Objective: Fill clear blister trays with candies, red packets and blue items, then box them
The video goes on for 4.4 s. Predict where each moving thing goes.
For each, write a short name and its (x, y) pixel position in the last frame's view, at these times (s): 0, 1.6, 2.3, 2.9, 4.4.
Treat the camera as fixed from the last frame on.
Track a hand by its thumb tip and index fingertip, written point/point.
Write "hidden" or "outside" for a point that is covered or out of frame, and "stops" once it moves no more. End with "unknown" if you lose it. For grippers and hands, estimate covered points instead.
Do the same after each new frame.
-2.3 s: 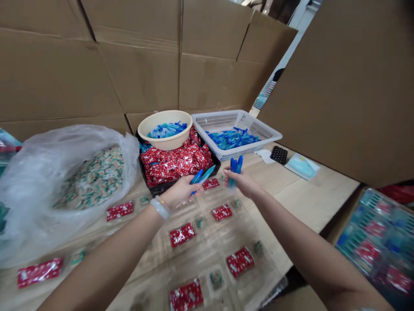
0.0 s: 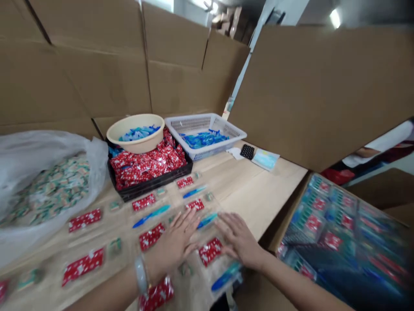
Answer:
blue pen-shaped item: hidden hidden (79, 211) (95, 183) (92, 238)
left hand: (198, 242)/(204, 218) (161, 164)/(165, 158) (49, 221)/(49, 221) (55, 187)/(71, 189) outside/(13, 306)

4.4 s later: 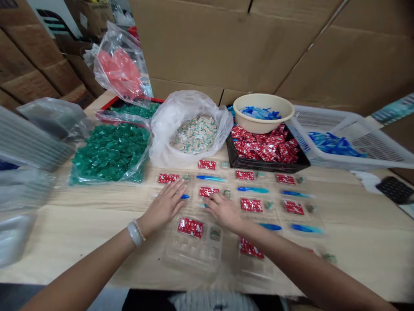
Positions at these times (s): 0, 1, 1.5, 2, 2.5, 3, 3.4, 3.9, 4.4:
blue pen-shaped item: (181, 197) (173, 194) stops
blue pen-shaped item: (204, 205) (218, 212) stops
blue pen-shaped item: hidden hidden hidden hidden (312, 187) (269, 78) (288, 100) hidden hidden
left hand: (185, 202)/(191, 187) (213, 210)/(213, 212) (215, 234)/(225, 216) (254, 193)/(262, 181) (321, 184)/(321, 183) (274, 78)/(266, 70) (294, 103)/(293, 93) (345, 156)/(354, 150) (194, 259)/(207, 248)
right hand: (209, 208)/(204, 199) (334, 136)/(340, 134) unknown

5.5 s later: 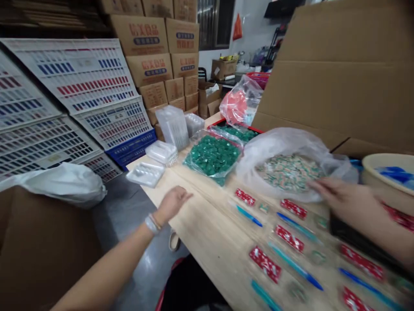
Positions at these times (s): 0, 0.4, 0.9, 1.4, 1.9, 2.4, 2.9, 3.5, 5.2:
short stack of clear blister trays: (145, 174) (144, 173) (170, 180) (166, 180) (159, 181) (161, 176) (165, 173) (164, 174) (152, 173)
clear blister tray: hidden hidden hidden hidden hidden hidden (193, 205) (190, 220) (190, 220)
left hand: (189, 196)/(188, 198) (141, 188)/(149, 167) (164, 203)/(170, 178) (163, 199)/(168, 177) (162, 196)/(169, 176) (161, 191)/(161, 192) (162, 190)/(168, 173) (163, 187)/(168, 176) (164, 193)/(171, 186)
right hand: (291, 186)/(281, 185) (162, 190)/(161, 182) (172, 195)/(172, 183) (170, 194)/(170, 182) (170, 193)/(168, 185) (166, 188)/(168, 190) (190, 214)/(193, 210) (172, 184)/(174, 185) (212, 209)/(213, 209)

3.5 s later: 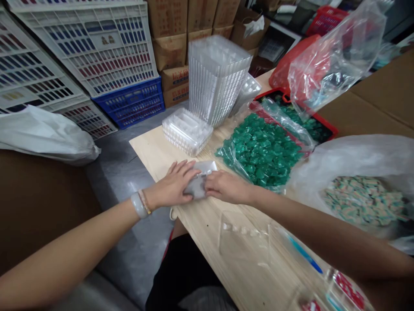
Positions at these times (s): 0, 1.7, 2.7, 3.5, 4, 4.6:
short stack of clear blister trays: (199, 180) (179, 176) (174, 171) (175, 172) (175, 172) (168, 170)
left hand: (193, 197)/(200, 178) (202, 219)/(211, 205) (170, 189)/(178, 176) (170, 191)/(178, 176) (170, 190)/(179, 176) (170, 191)/(174, 188)
right hand: (208, 194)/(209, 194) (268, 245)/(264, 242) (187, 184)/(190, 187) (187, 184)/(188, 187) (188, 184)/(188, 188) (183, 187)/(183, 184)

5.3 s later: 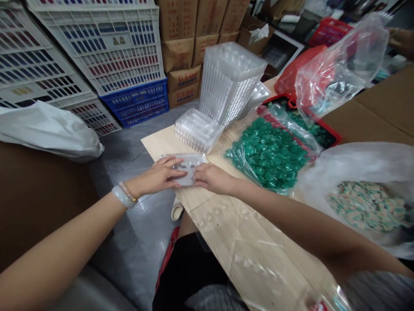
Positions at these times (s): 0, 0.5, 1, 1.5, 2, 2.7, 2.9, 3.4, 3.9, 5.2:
short stack of clear blister trays: (185, 169) (186, 167) (186, 167) (184, 164) (171, 159) stops
clear blister tray: (260, 226) (260, 226) (260, 226) (260, 226) (270, 229) (265, 228) stops
clear blister tray: (217, 219) (217, 219) (217, 219) (217, 219) (206, 224) (209, 230) (218, 226) (220, 219) stops
clear blister tray: hidden hidden hidden (234, 179) (238, 190) stops
handful of green candies: hidden hidden hidden hidden hidden hidden hidden (253, 154) (294, 190) (301, 213)
green candy: hidden hidden hidden hidden hidden hidden hidden (289, 177) (317, 194) (345, 218)
left hand: (180, 186)/(188, 174) (180, 181)/(186, 177) (179, 181)/(187, 175) (188, 184)/(194, 174) (232, 231)/(235, 203) (240, 234)/(245, 210) (246, 237)/(255, 212) (261, 163)/(258, 164) (293, 184)/(297, 182) (316, 216)/(312, 218)
right hand: (195, 185)/(196, 183) (197, 179)/(198, 184) (196, 182)/(193, 182) (247, 191)/(243, 190) (244, 229)/(249, 209) (265, 261)/(271, 242) (275, 243)/(276, 227) (288, 178)/(282, 172) (329, 198)/(319, 189) (355, 221)/(340, 220)

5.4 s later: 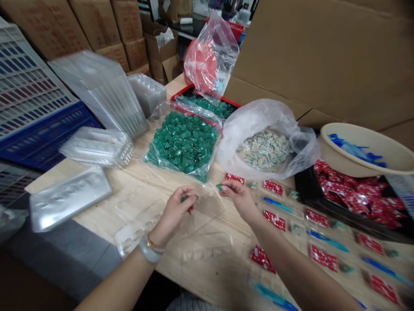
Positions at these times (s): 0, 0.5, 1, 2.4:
handful of green candies: (185, 199) (198, 204) (196, 207) (190, 200)
green candy: (219, 187) (215, 197) (213, 201) (205, 203)
left hand: (197, 196)/(196, 193) (206, 203)/(207, 203) (207, 201)/(203, 207) (195, 204)/(195, 195)
right hand: (223, 186)/(222, 184) (216, 200)/(212, 198) (214, 204)/(211, 199) (207, 205)/(204, 203)

